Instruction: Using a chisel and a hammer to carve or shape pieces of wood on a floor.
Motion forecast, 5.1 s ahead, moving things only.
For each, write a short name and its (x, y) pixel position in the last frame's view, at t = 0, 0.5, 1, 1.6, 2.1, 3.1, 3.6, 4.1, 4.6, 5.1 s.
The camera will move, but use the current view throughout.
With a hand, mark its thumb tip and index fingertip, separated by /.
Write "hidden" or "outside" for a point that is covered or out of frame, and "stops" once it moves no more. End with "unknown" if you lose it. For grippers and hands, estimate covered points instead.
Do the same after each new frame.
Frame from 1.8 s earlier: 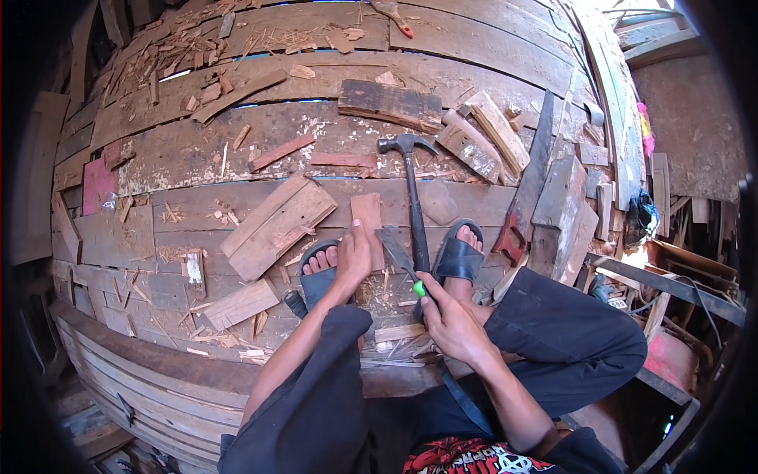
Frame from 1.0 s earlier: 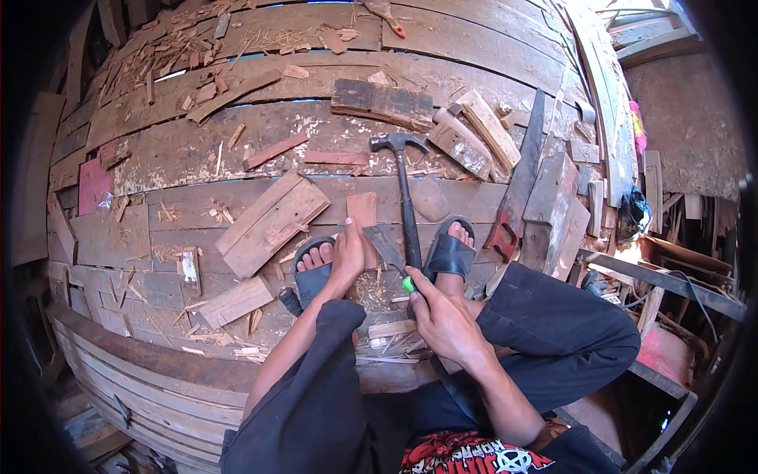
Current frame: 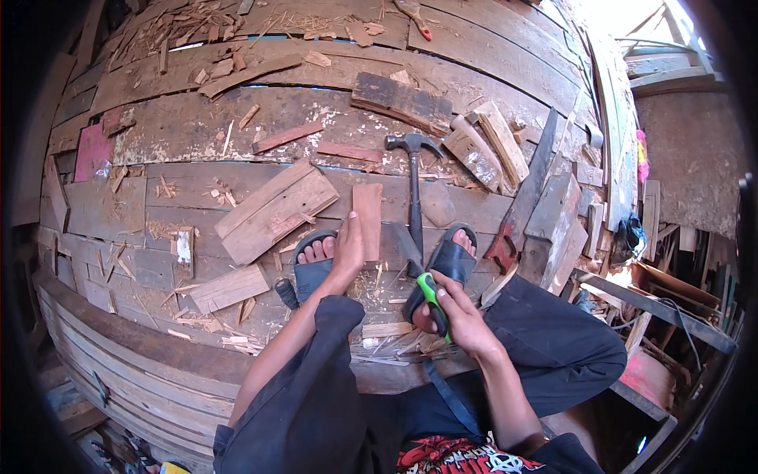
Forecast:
green-handled chisel: (424, 280) (420, 283) (407, 290) (395, 284) (446, 258) (391, 274) (418, 267) (442, 216) (484, 198) (471, 196)
small reddish wood block: (367, 220) (369, 217) (368, 215) (357, 209) (362, 217) (359, 206) (359, 209) (356, 201) (378, 188) (370, 204)
left hand: (355, 213)/(355, 213) (353, 209)/(357, 216) (357, 207)/(361, 232) (351, 203)/(354, 221) (350, 208)/(352, 231) (352, 204)/(354, 217) (357, 210)/(342, 204) (339, 192)/(337, 189) (385, 169)/(367, 175) (367, 170)/(352, 186)
right hand: (438, 292)/(430, 275) (426, 304)/(425, 277) (411, 311)/(413, 282) (397, 301)/(401, 275) (446, 273)/(443, 249) (395, 289)/(401, 261) (419, 320)/(421, 279) (426, 215)/(439, 204) (490, 176)/(484, 188) (464, 171)/(456, 184)

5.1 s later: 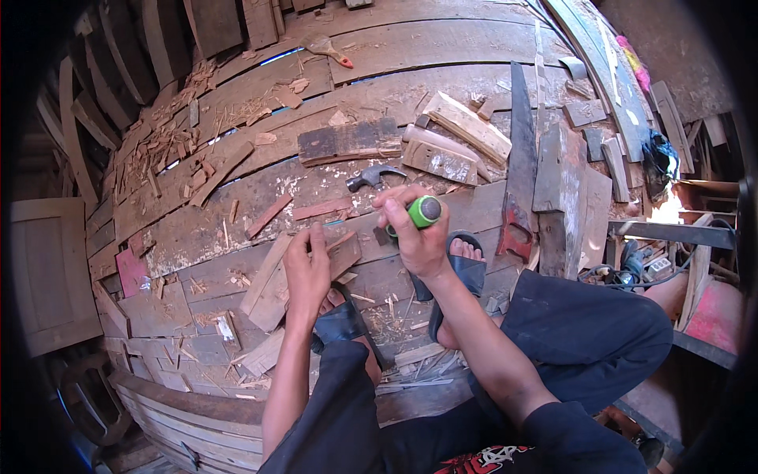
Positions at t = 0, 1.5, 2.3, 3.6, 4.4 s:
green-handled chisel: (409, 219) (393, 200) (392, 206) (405, 205) (387, 227)
left hand: (324, 228)/(322, 244) (343, 268)/(324, 248) (349, 269)/(334, 245) stops
right hand: (388, 199)/(390, 213) (360, 189)/(379, 210) (390, 185)/(407, 200) (413, 198)/(432, 202) (374, 224)/(402, 235)

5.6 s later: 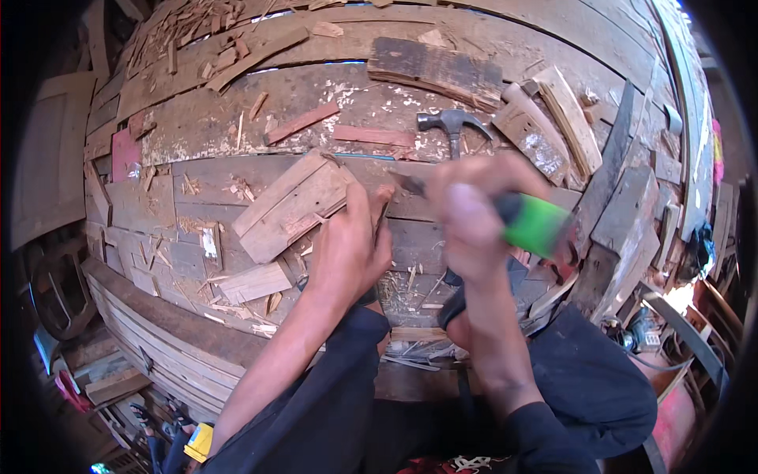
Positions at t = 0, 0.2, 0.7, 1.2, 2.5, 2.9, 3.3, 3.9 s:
green-handled chisel: (480, 207) (467, 215) (444, 210) (440, 205) (456, 201) (439, 192) (428, 193) (435, 212)
small reddish wood block: (380, 207) (379, 207) (377, 208) (374, 210) (374, 207) (375, 208) (368, 211) (363, 210)
left hand: (385, 222)/(377, 190) (382, 224)/(366, 194) (379, 225)/(370, 193) (381, 225)/(364, 202) (372, 227)/(361, 193) (375, 227)/(361, 197) (373, 228)/(357, 201) (368, 228)/(359, 196)
right hand: (443, 184)/(459, 194) (399, 206)/(415, 205) (420, 180)/(442, 202) (414, 198)/(434, 211) (420, 195)/(448, 211) (395, 184)/(422, 200) (383, 191)/(410, 207) (395, 210)/(425, 222)

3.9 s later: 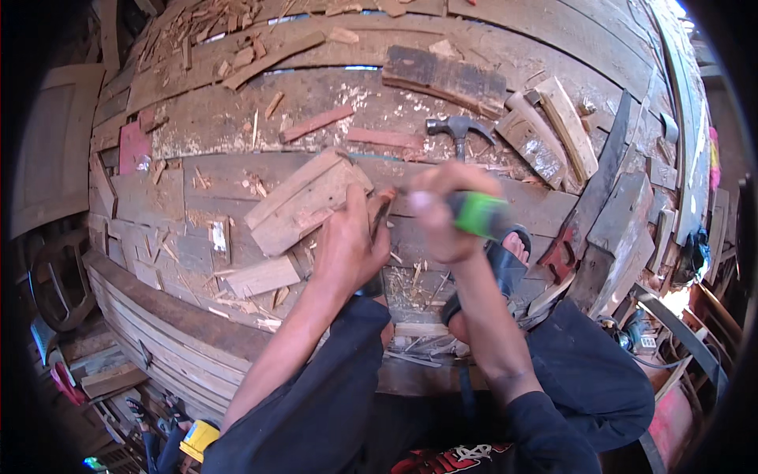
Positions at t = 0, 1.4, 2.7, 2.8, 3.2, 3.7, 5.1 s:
green-handled chisel: (450, 205) (435, 192) (521, 206) (484, 205) (539, 205) (538, 210) (515, 188)
small reddish wood block: (380, 207) (390, 210) (394, 214) (397, 213) (394, 215) (387, 216) (386, 212)
left hand: (384, 225)/(377, 194) (386, 227)/(373, 210) (378, 230)/(378, 208) (382, 230)/(383, 207) (383, 230)/(374, 199) (380, 229)/(366, 207) (384, 222)/(371, 200)
right hand: (417, 202)/(441, 214) (398, 182)/(417, 197) (564, 195)/(562, 215) (447, 187)/(462, 205) (551, 188)/(556, 209) (518, 188)/(531, 210) (555, 145)/(527, 175)

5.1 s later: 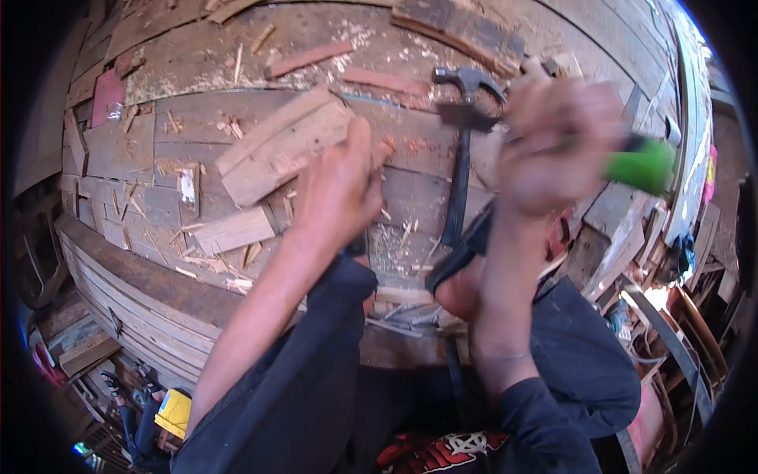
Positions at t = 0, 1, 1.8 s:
green-handled chisel: (554, 140) (566, 155) (449, 143)
right hand: (604, 102)/(569, 127) (603, 126)/(588, 161) (418, 120)/(433, 149)

